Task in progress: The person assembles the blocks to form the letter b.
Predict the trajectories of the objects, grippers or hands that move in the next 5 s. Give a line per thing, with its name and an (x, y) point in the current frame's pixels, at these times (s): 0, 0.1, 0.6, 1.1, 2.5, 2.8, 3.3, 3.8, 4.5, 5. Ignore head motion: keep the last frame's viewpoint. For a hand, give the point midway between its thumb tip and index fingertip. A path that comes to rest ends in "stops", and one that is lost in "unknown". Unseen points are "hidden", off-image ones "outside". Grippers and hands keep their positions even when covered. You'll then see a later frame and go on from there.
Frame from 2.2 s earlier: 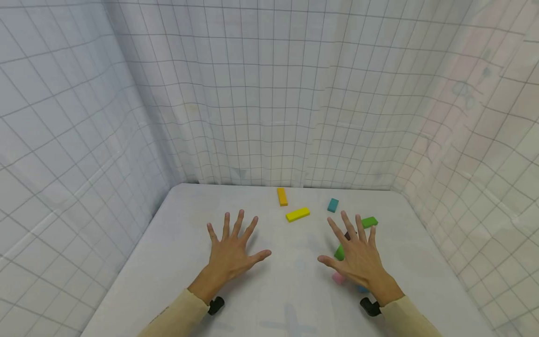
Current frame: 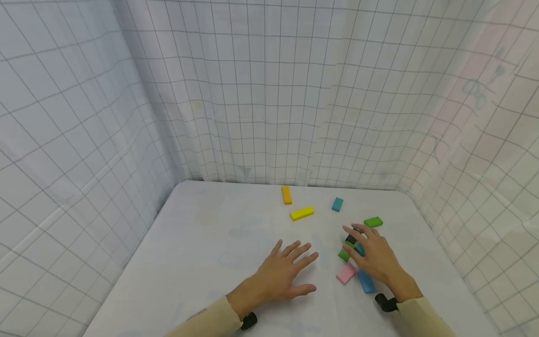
pink block: (346, 272) (346, 272) (346, 272) (346, 272) (340, 273) (333, 272) (325, 267) (322, 268) (312, 269) (292, 265)
right hand: (334, 237) (334, 237) (335, 241) (335, 243) (335, 250) stops

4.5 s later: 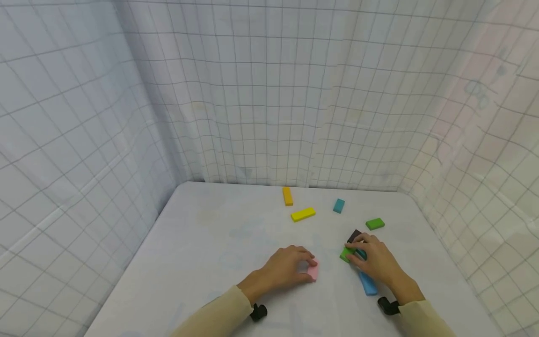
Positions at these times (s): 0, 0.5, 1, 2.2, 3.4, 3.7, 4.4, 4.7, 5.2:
pink block: (313, 271) (293, 266) (283, 265) (282, 267) stops
green block: (347, 253) (347, 253) (347, 253) (347, 253) (346, 253) (346, 252) (340, 250) (335, 249) (318, 244)
left hand: (306, 272) (288, 269) (276, 268) (276, 270) stops
right hand: (337, 252) (337, 252) (337, 252) (338, 254) (338, 254) (337, 254) (330, 252) (325, 250) (310, 245)

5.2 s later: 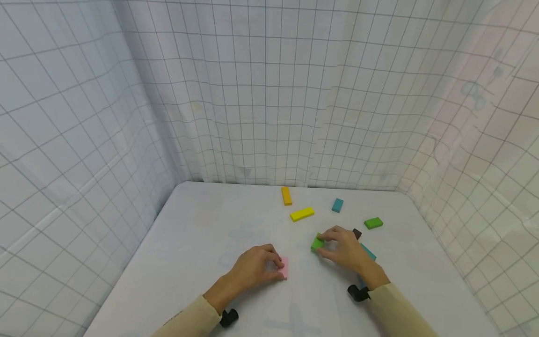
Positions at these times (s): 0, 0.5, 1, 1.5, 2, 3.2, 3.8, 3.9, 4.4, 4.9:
green block: (318, 243) (301, 240) (290, 241) (285, 245) stops
right hand: (310, 245) (292, 243) (282, 244) (277, 248) (276, 248) (275, 250) (276, 250) (276, 250) (277, 249) (281, 239)

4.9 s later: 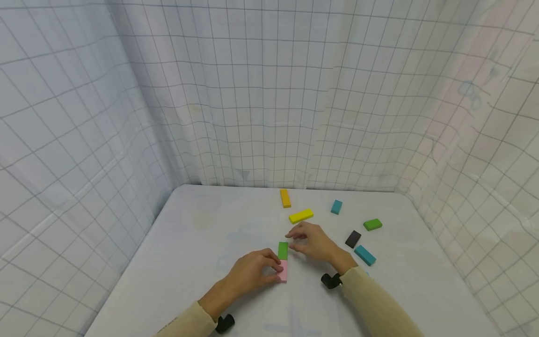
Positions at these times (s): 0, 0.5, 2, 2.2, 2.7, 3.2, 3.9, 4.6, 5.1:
long yellow block: (301, 216) (301, 216) (300, 216) (300, 217) (301, 219) (301, 220) (299, 222) (293, 225) (289, 227)
right hand: (279, 242) (284, 231) (287, 219) (287, 220) (288, 222) (288, 222) (287, 225) (281, 228) (277, 232)

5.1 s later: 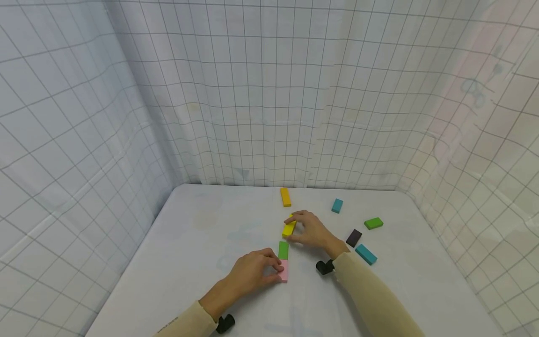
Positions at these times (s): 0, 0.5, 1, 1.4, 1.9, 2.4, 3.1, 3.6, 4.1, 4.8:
right hand: (277, 231) (275, 232) (275, 232) (275, 232) (274, 232) (274, 233) (274, 233) (274, 233) (275, 230) (276, 218)

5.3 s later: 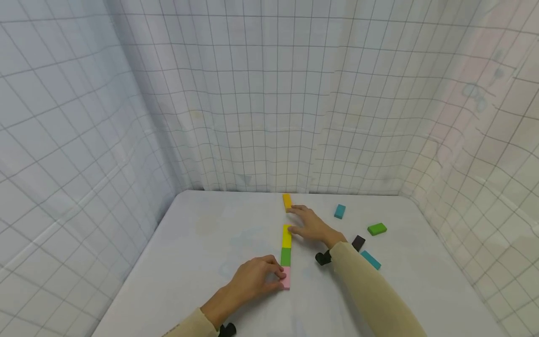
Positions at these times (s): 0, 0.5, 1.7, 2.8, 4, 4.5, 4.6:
orange-yellow block: (287, 202) (287, 202) (287, 205) (287, 211) stops

